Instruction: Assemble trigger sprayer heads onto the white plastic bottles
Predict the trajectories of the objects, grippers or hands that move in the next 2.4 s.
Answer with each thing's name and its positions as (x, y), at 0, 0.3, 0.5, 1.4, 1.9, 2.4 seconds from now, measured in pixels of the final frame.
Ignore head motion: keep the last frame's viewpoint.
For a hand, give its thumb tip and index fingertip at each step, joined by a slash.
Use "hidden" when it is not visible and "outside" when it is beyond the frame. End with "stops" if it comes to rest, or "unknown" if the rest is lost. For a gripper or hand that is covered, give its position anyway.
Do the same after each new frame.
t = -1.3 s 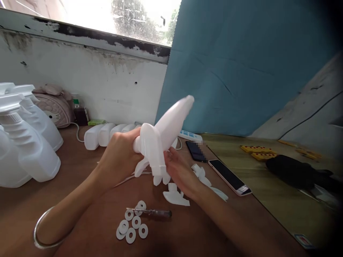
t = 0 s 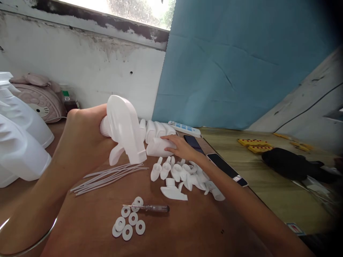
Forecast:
white trigger sprayer head with dip tube: hidden (131, 132) (135, 135) (168, 208) stops
right hand: (166, 148)/(161, 138) (167, 147)/(164, 136) (172, 138)/(170, 130) (157, 215)/(160, 200) (152, 225)/(155, 208) (155, 223)/(156, 209)

